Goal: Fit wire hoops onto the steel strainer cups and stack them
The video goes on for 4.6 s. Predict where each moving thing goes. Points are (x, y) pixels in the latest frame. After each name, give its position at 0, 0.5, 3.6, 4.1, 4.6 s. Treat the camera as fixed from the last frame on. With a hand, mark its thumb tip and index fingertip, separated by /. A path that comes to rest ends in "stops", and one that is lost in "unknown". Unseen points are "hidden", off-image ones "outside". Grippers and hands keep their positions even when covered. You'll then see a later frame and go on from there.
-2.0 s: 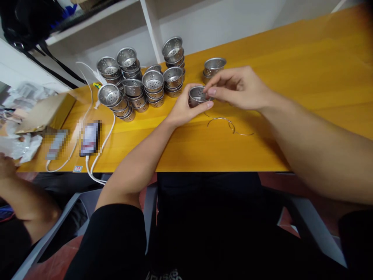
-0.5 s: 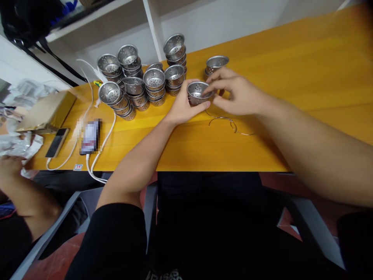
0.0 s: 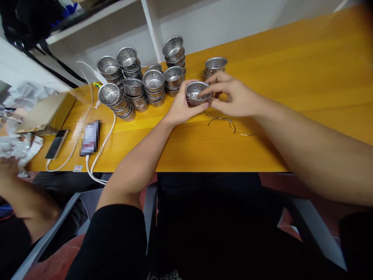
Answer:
perforated steel strainer cup: (198, 93) (204, 65) (172, 70) stops
thin curved wire hoop: (198, 96) (203, 70) hidden hidden hidden
left hand: (213, 101)/(202, 81) (208, 107)/(202, 94) (204, 109)/(202, 103) (203, 110)/(201, 103) unknown
right hand: (199, 107)/(199, 101) (205, 79)/(205, 75) unknown

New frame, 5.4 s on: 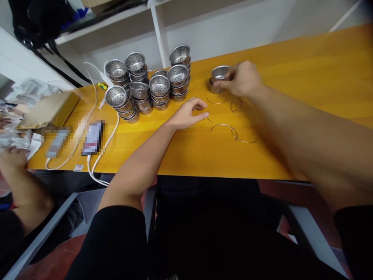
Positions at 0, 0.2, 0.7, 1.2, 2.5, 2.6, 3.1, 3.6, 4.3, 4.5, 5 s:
perforated steel strainer cup: (221, 75) (227, 65) (201, 99) (200, 99) (199, 98) (199, 98) (200, 99) (200, 101) (202, 101) stops
thin curved wire hoop: (233, 104) (233, 104) (231, 104) (230, 105) (229, 95) (229, 94) (222, 89) (218, 91) (212, 92) stops
left hand: (207, 115)/(204, 109) (206, 115)/(204, 106) (210, 111)/(202, 92) (208, 111)/(199, 93) (209, 107)/(199, 89) (209, 107)/(199, 88) (210, 109)/(199, 91) (211, 112)/(201, 92) (213, 110)/(203, 91) (212, 110)/(203, 92) (214, 115)/(203, 90)
right hand: (212, 83)/(224, 83) (217, 74)/(225, 71) (204, 102)/(207, 100) (228, 109)/(233, 108) unknown

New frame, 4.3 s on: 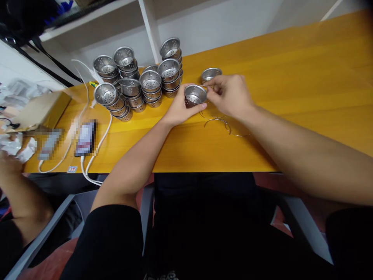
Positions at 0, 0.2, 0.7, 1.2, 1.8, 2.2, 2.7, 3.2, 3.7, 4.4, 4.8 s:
perforated steel strainer cup: (195, 96) (195, 97) (197, 97) (194, 96) (196, 96) (196, 96) (195, 93) (194, 93) (201, 86) (195, 89) (192, 82)
perforated steel strainer cup: (210, 75) (210, 75) (210, 75) (210, 75) (210, 75) (210, 75) (210, 75) (210, 75) (210, 75) (211, 77) (216, 82)
thin curved wire hoop: (204, 87) (204, 87) (202, 90) (195, 98) (197, 98) (198, 97) (196, 95) (195, 96) hidden hidden hidden
left hand: (206, 105)/(196, 87) (206, 106)/(196, 87) (207, 111)/(196, 86) (205, 107)/(197, 89) (204, 110)/(199, 86) (209, 105)/(199, 86) (207, 102)/(197, 83) (206, 101)/(196, 82) (201, 99)/(190, 87) (199, 102)/(196, 100) (195, 103)/(197, 98)
right hand: (199, 89)/(197, 88) (199, 90)/(199, 90) (196, 91)/(197, 88) (200, 101)/(199, 98) (194, 101)/(207, 96) (198, 92)/(203, 89) (195, 107)/(199, 103) (194, 107)/(198, 102) (200, 96)/(204, 92) (207, 84)/(211, 73) (215, 89)/(217, 84)

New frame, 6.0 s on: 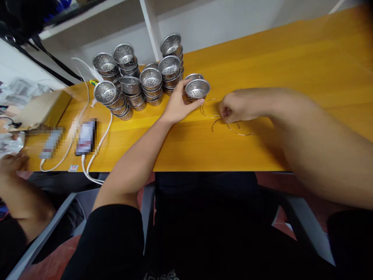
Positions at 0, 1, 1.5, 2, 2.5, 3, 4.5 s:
thin curved wire hoop: (218, 121) (231, 60) (221, 73) (209, 72) (209, 72) (206, 81) (199, 98)
left hand: (204, 101)/(194, 81) (204, 97)/(196, 79) (209, 103)/(197, 85) (205, 96)/(198, 75) (203, 105)/(196, 80) (208, 105)/(198, 82) (210, 103)/(199, 88)
right hand: (215, 122)/(224, 116) (226, 73)/(227, 74) (208, 71)/(214, 75) (202, 73)/(209, 79) (206, 74)/(207, 77) (198, 83)/(205, 86) (193, 105)/(207, 97)

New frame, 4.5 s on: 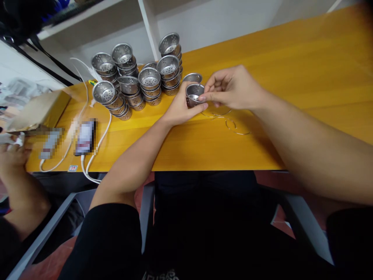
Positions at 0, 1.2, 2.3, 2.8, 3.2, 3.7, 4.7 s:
perforated steel strainer cup: (196, 94) (193, 92) (192, 76) stops
left hand: (208, 102)/(198, 88) (203, 100)/(195, 78) (197, 112)/(201, 106) (193, 111)/(202, 106) (196, 111)/(200, 106) (197, 111)/(200, 107) (193, 105)/(199, 99)
right hand: (191, 104)/(206, 97) (197, 104)/(194, 100) (196, 83)/(194, 81) (190, 52)/(177, 28) (175, 57)/(175, 51) (180, 62)/(175, 57) unknown

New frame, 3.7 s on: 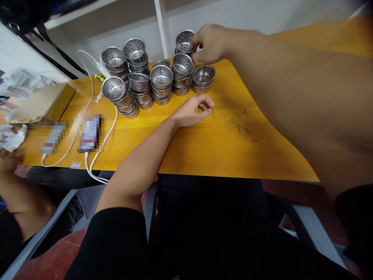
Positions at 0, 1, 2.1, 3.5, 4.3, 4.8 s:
perforated steel strainer cup: (185, 42) hidden hidden (207, 95) stops
short stack of steel strainer cups: (185, 51) hidden (282, 60) stops
thin curved wire hoop: (246, 128) (246, 128) (246, 128) (245, 121) (235, 118) (236, 98)
left hand: (207, 112)/(210, 108) (203, 106)/(210, 100) (204, 105)/(209, 98) (213, 109)/(206, 84) (214, 109)/(205, 85) (213, 111)/(205, 82)

